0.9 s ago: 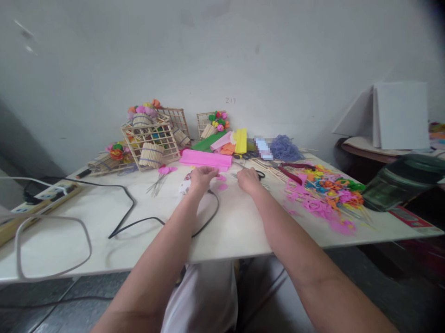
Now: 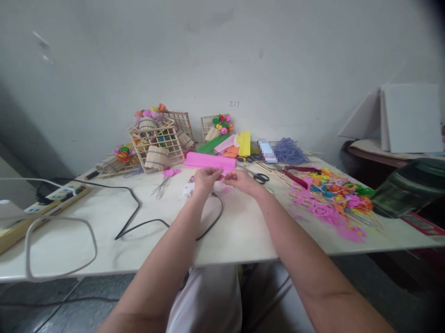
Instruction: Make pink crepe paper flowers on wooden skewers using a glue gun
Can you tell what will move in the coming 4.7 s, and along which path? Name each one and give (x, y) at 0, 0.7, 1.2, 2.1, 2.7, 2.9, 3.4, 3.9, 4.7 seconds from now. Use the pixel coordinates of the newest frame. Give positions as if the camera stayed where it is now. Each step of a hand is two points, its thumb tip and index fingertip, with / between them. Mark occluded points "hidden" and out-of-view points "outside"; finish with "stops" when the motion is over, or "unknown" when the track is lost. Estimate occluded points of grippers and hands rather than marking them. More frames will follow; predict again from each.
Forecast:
left hand: (225, 169)/(220, 172) (216, 165)/(214, 167) (218, 167)/(216, 167) (220, 168)/(218, 168) (221, 170)/(220, 169) (221, 170)/(220, 168) (223, 171)/(222, 169) (232, 177)/(232, 176) (231, 176)/(232, 176)
right hand: (225, 182)/(226, 182) (225, 182)/(226, 182) (222, 184)/(225, 183) (221, 186)/(224, 185) (221, 186)/(225, 186) (220, 186)/(224, 186) (229, 169)/(229, 177) (230, 166)/(233, 173) (228, 166)/(229, 169)

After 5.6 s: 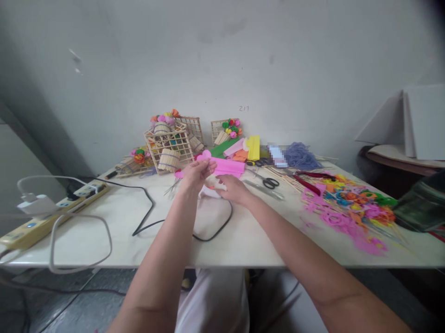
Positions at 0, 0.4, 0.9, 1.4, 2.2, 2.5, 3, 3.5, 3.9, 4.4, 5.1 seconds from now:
pink crepe paper flower on a wooden skewer: (207, 156) (195, 153) (197, 157) (218, 172) stops
white corded hot glue gun: (209, 191) (198, 192) (229, 165) (238, 168) stops
left hand: (209, 161)/(210, 161) (198, 157)/(199, 157) (200, 160)/(200, 159) (216, 173)/(217, 173) stops
right hand: (216, 190)/(216, 179) (204, 196)/(208, 187) (229, 173)/(232, 174) (235, 171)/(234, 180) (233, 173)/(233, 182) stops

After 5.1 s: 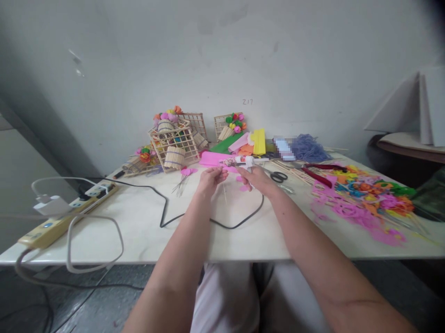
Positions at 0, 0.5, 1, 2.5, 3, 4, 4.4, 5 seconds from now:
white corded hot glue gun: (247, 162) (248, 161) (248, 162) (239, 186) stops
right hand: (239, 168)/(242, 178) (239, 166)/(243, 177) (238, 168)/(244, 176) (265, 171)/(262, 172) (268, 173)/(266, 174) (265, 170)/(262, 169) (264, 168)/(259, 165) (267, 169)/(263, 171)

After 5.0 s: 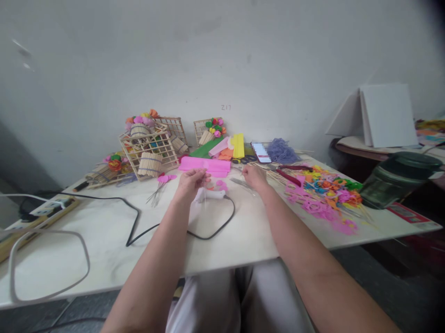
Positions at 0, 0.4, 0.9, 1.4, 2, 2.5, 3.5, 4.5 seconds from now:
pink crepe paper flower on a wooden skewer: (207, 171) (208, 171) (224, 174) (225, 173) (224, 171) (221, 170) (208, 166) (209, 168)
left hand: (206, 171)/(206, 172) (208, 170)/(207, 172) (223, 178)/(224, 178) (223, 180)/(224, 180) (222, 176)/(223, 177) (220, 175)/(220, 175) (210, 169)/(208, 169) (209, 169)/(209, 169)
right hand: (245, 173)/(242, 174) (238, 169)/(236, 169) (225, 173)/(226, 173) (227, 168)/(229, 169) (225, 166)/(227, 167) (225, 166)/(224, 167) (215, 183)/(219, 185) (216, 186)/(217, 188)

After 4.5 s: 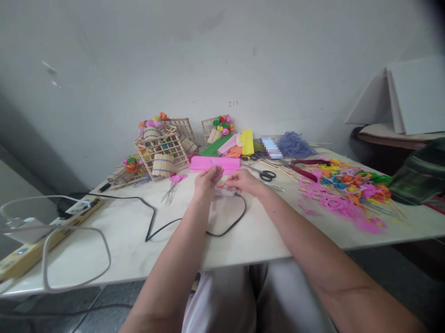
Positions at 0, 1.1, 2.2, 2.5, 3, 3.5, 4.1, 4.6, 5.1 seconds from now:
pink crepe paper flower on a wooden skewer: (218, 166) (217, 166) (216, 164) (208, 162) (195, 162) (190, 160) (210, 168) stops
white corded hot glue gun: (222, 192) (222, 192) (222, 192) (222, 192) (215, 191) (215, 189) (242, 158) stops
left hand: (217, 168)/(218, 167) (217, 168)/(217, 166) (218, 168)/(217, 167) (211, 165)/(210, 165) (204, 164)/(203, 163) (195, 164)/(194, 163) (211, 169)/(211, 170) stops
right hand: (225, 184)/(226, 186) (224, 187)/(224, 189) (217, 186)/(223, 191) (223, 181)/(223, 182) (225, 197)/(222, 188) (222, 193)/(223, 185) (236, 163)/(234, 172) (235, 164)/(236, 176) (236, 164)/(238, 177)

